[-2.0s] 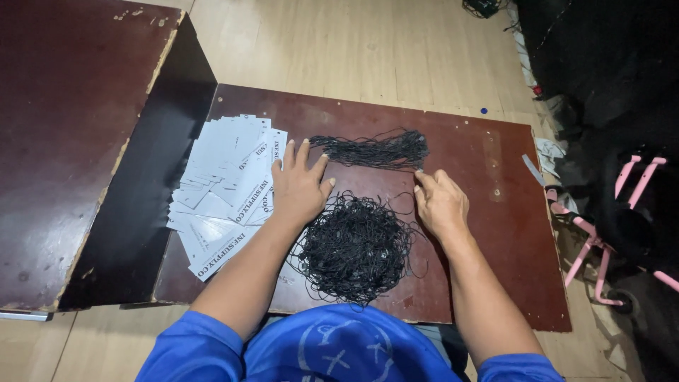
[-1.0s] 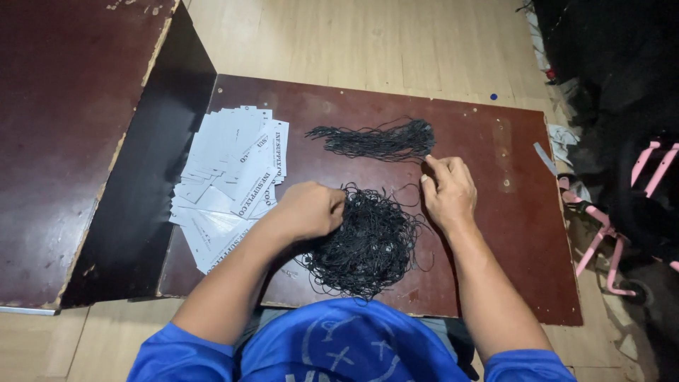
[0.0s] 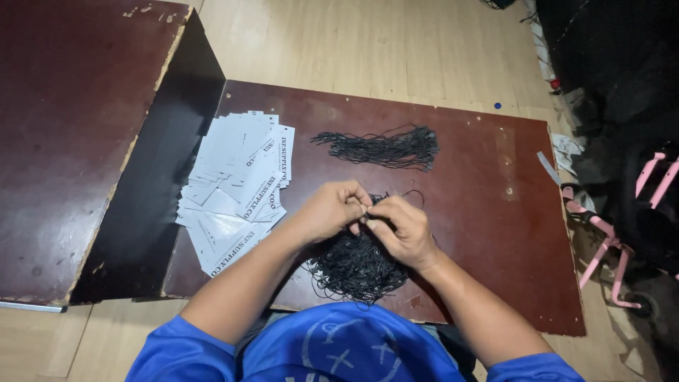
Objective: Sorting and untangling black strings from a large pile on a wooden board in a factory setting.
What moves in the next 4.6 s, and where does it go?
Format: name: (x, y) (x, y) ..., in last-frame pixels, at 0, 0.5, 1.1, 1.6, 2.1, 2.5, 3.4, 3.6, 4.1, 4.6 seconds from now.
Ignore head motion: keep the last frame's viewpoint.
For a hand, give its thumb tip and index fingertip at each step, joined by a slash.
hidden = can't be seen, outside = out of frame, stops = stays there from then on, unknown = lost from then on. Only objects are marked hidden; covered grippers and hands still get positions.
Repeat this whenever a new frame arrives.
single black string: (364, 212) (372, 198) (397, 189) (398, 198) (398, 190) (380, 176) (379, 174) (379, 173) stops
left hand: (362, 209)/(369, 207) (360, 197)/(362, 185) (361, 201)/(363, 202) (370, 225)/(366, 221) (344, 202)/(341, 208) (335, 171)/(327, 168) (326, 172)/(328, 175) (328, 170)/(329, 168) (330, 171)/(333, 171) (332, 173)/(334, 162)
right hand: (369, 219)/(365, 211) (390, 202)/(384, 202) (444, 171)/(447, 171) (436, 175)/(442, 169) (450, 170)/(455, 166) (430, 183)/(429, 177) (436, 189)/(428, 182) (431, 188)/(430, 180) (440, 186)/(431, 182) (434, 186)/(428, 181)

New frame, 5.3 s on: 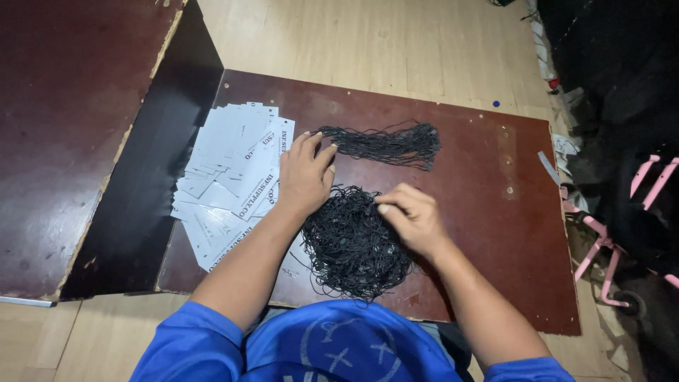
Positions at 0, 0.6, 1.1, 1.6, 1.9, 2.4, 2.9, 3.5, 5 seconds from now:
single black string: (375, 203) (388, 204) (390, 203) (387, 203) (387, 204) (387, 206) (398, 197) (391, 172) (380, 168)
left hand: (331, 168)/(334, 149) (340, 159)/(348, 151) (383, 208)/(386, 207) (377, 203)/(381, 204) (379, 207)/(383, 209) (375, 213)/(376, 216) (400, 211)/(397, 188) (337, 176)/(331, 181) (326, 168)/(331, 166)
right hand: (382, 204)/(376, 200) (396, 204)/(397, 199) (398, 203)/(400, 193) (397, 205)/(394, 187) (400, 199)/(390, 189) (397, 203)/(395, 199) (415, 189)/(415, 193) (455, 168)/(453, 170) (436, 190)/(431, 190)

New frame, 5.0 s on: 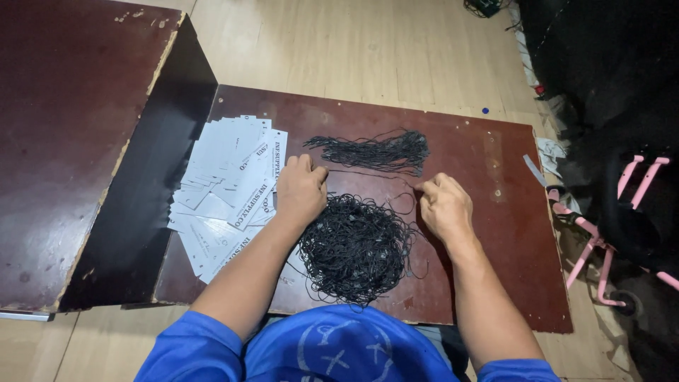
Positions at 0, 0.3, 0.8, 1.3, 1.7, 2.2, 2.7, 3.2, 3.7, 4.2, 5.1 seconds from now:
left hand: (319, 177)/(324, 175) (321, 177)/(325, 170) (326, 177)/(326, 160) (338, 171)/(331, 142) (358, 179)/(353, 131) (354, 166)/(343, 144) (347, 155)/(340, 147) (346, 156)/(338, 148) (349, 172)/(357, 166) (367, 210)/(369, 204) (353, 208)/(361, 200)
right hand: (427, 195)/(422, 195) (428, 195)/(419, 185) (427, 193)/(420, 180) (415, 161)/(432, 136) (383, 161)/(386, 126) (392, 178)/(393, 139) (396, 179)/(402, 138) (401, 170)/(402, 140) (346, 220)/(355, 214) (380, 198)/(379, 189) (380, 201)/(377, 190)

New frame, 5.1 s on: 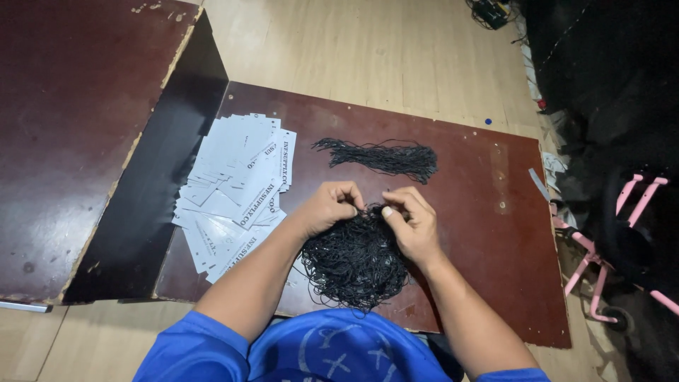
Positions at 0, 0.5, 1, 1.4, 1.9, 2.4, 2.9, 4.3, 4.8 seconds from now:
single black string: (371, 209) (365, 214) (365, 214) (372, 213) (369, 212) (375, 211) (378, 212) (376, 211) (389, 215)
left hand: (358, 212)/(366, 205) (362, 215)/(368, 205) (365, 214)/(368, 206) (363, 226)/(363, 216) (367, 215)/(375, 203) (367, 212)/(374, 204) (366, 219)/(368, 218) (375, 211)/(375, 215) (391, 225)/(387, 211)
right hand: (385, 208)/(383, 197) (369, 217)/(370, 215) (364, 225)/(368, 222) (381, 213)/(382, 216) (371, 220)/(370, 212) (377, 213)/(377, 216) (389, 214)/(388, 209) (377, 216)/(378, 209) (404, 201)/(405, 200)

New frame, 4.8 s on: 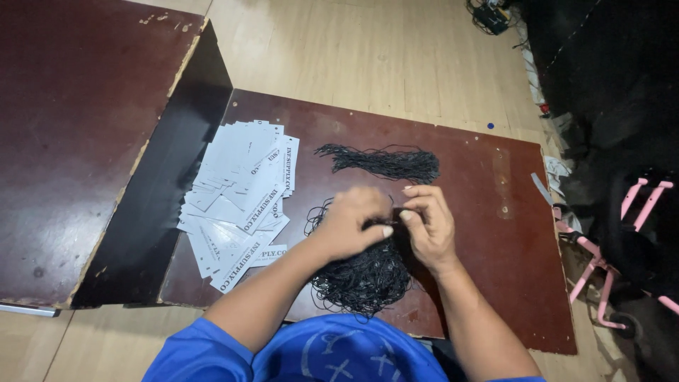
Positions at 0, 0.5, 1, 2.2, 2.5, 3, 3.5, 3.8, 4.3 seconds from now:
single black string: (390, 221) (384, 189) (380, 187) (379, 180) hidden hidden hidden hidden hidden
single black string: hidden hidden hidden hidden hidden hidden hidden (364, 203) (376, 211)
left hand: (393, 231)/(389, 217) (344, 176)/(340, 175) (326, 180)/(323, 180) (349, 188)/(353, 184) (341, 186)/(347, 184) (355, 215)/(357, 209) (357, 200)/(354, 196) (361, 199)/(365, 192) (371, 209)/(374, 201)
right hand: (405, 207)/(406, 205) (432, 193)/(435, 194) (442, 198)/(439, 192) (411, 208)/(403, 202) (387, 230)/(384, 223) (399, 209)/(393, 200) (386, 223)/(381, 220) (382, 225)/(376, 223) (382, 216)/(381, 202)

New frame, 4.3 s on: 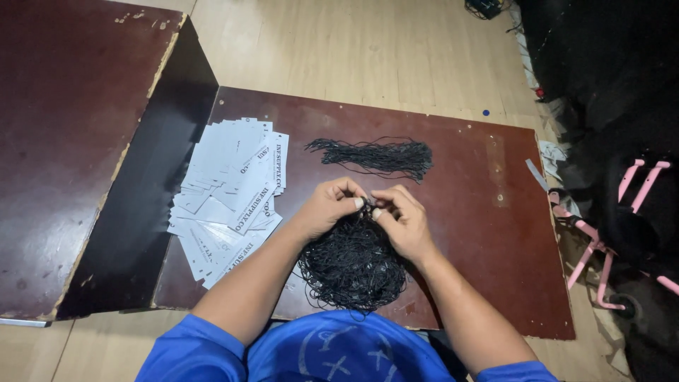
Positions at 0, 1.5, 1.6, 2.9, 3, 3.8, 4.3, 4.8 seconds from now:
single black string: (369, 205) (382, 206) (384, 206) (367, 179) (367, 180) (370, 172) hidden hidden
left hand: (364, 202)/(367, 195) (368, 202)/(371, 196) (380, 215)/(384, 196) (319, 181)/(318, 180) (319, 183)/(319, 187) (321, 180)/(327, 166) (337, 193)/(332, 191) (336, 194)/(332, 191)
right hand: (376, 209)/(374, 195) (400, 202)/(393, 194) (395, 207)/(389, 200) (419, 197)/(410, 193) (418, 202)/(410, 197) (419, 199)/(416, 184) (380, 220)/(373, 214) (386, 207)/(377, 202)

